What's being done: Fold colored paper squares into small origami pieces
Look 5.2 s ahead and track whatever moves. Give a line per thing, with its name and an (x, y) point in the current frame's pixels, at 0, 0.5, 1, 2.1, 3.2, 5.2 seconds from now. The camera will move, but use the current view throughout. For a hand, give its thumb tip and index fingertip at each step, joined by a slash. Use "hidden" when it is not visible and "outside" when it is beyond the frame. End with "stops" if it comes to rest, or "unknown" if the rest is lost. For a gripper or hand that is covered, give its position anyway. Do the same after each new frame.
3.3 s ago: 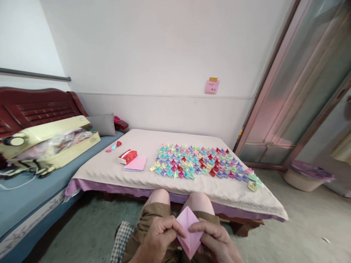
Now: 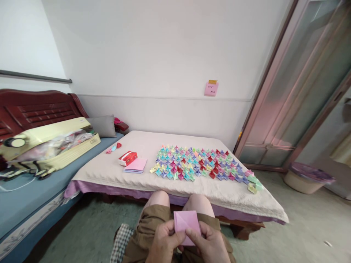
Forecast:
pink origami paper: (186, 226) (189, 242) (192, 235) (193, 248) (191, 240) (189, 244)
left hand: (189, 230)/(190, 234) (181, 240)/(184, 238) (179, 219)/(185, 229) (184, 241)/(189, 247) (187, 236)/(187, 243) (182, 221)/(180, 235)
right hand: (186, 226)/(191, 239) (198, 234)/(195, 219) (194, 234)/(191, 237) (202, 246)/(192, 250) (199, 252)/(192, 247) (192, 234)/(195, 250)

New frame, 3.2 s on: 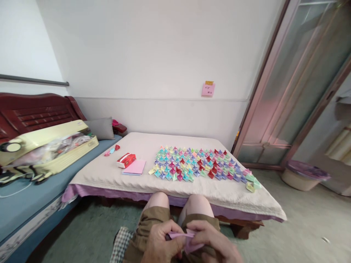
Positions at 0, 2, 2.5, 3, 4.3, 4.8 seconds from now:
pink origami paper: (189, 240) (188, 244) (186, 237) (183, 233) stops
left hand: (185, 237)/(186, 244) (180, 221)/(179, 236) (185, 233)/(179, 241) (182, 224)/(177, 235) (181, 227)/(180, 235) (181, 229)/(183, 235)
right hand: (198, 252)/(190, 248) (191, 234)/(194, 250) (191, 233)/(193, 245) (195, 232)/(200, 241) (193, 233)/(192, 236) (193, 232)/(191, 238)

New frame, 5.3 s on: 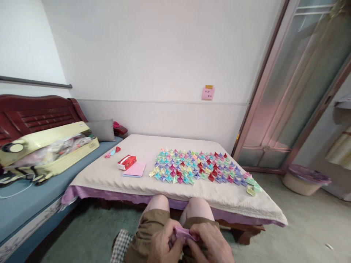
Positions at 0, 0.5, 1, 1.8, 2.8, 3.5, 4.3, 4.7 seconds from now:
pink origami paper: (185, 234) (190, 241) (189, 239) (187, 242) (186, 236) (187, 232) stops
right hand: (191, 235)/(191, 240) (191, 238)/(193, 246) (196, 236)/(197, 247) (191, 243)/(192, 239) (190, 232)/(190, 234) (193, 236)/(193, 240) (192, 234)/(191, 238) (192, 229)/(191, 226)

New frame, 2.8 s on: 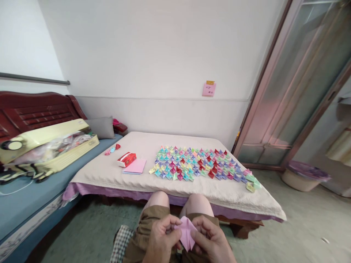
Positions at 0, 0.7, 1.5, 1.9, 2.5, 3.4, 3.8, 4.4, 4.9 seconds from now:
pink origami paper: (186, 232) (187, 228) (186, 227) (185, 226) (187, 227) (186, 229) (184, 226) (184, 223) (190, 240)
left hand: (182, 231)/(184, 228) (180, 234)/(185, 236) (182, 229)/(184, 231) (179, 229)/(183, 232) (183, 230)/(182, 233) (178, 222)/(173, 212) (175, 216)/(172, 209) (183, 224)/(172, 205) (182, 240)/(179, 207)
right hand: (190, 229)/(190, 230) (193, 232)/(193, 236) (192, 231)/(191, 234) (192, 225)/(191, 222) (189, 226)/(188, 235) (190, 225)/(187, 234) (190, 224)/(187, 237) (190, 224)/(194, 239) (192, 238)/(188, 223)

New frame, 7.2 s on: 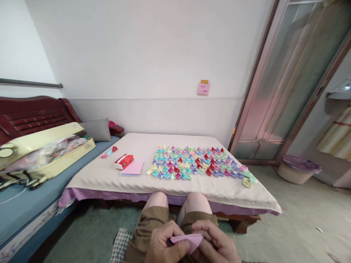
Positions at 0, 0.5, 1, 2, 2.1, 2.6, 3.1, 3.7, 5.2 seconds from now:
pink origami paper: (189, 242) (189, 241) (191, 243) hidden hidden (188, 242) (184, 234) (180, 229) (186, 236)
left hand: (190, 239)/(187, 251) (192, 242)/(190, 253) (188, 239)/(186, 248) (189, 242)/(182, 251) (188, 240)/(183, 250) (181, 232)/(176, 244) (190, 238)/(188, 246) (182, 229)/(175, 243) (187, 232)/(180, 237)

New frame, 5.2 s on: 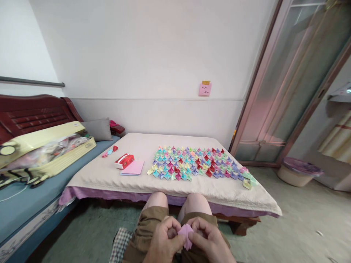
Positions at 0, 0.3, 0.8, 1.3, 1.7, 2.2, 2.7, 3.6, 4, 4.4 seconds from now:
right hand: (188, 231)/(195, 238) (185, 235)/(193, 244) (188, 237)/(194, 234) (187, 235)/(192, 233) (184, 237)/(188, 239) (186, 237)/(190, 244) (185, 234)/(188, 241) (187, 234)/(189, 238) stops

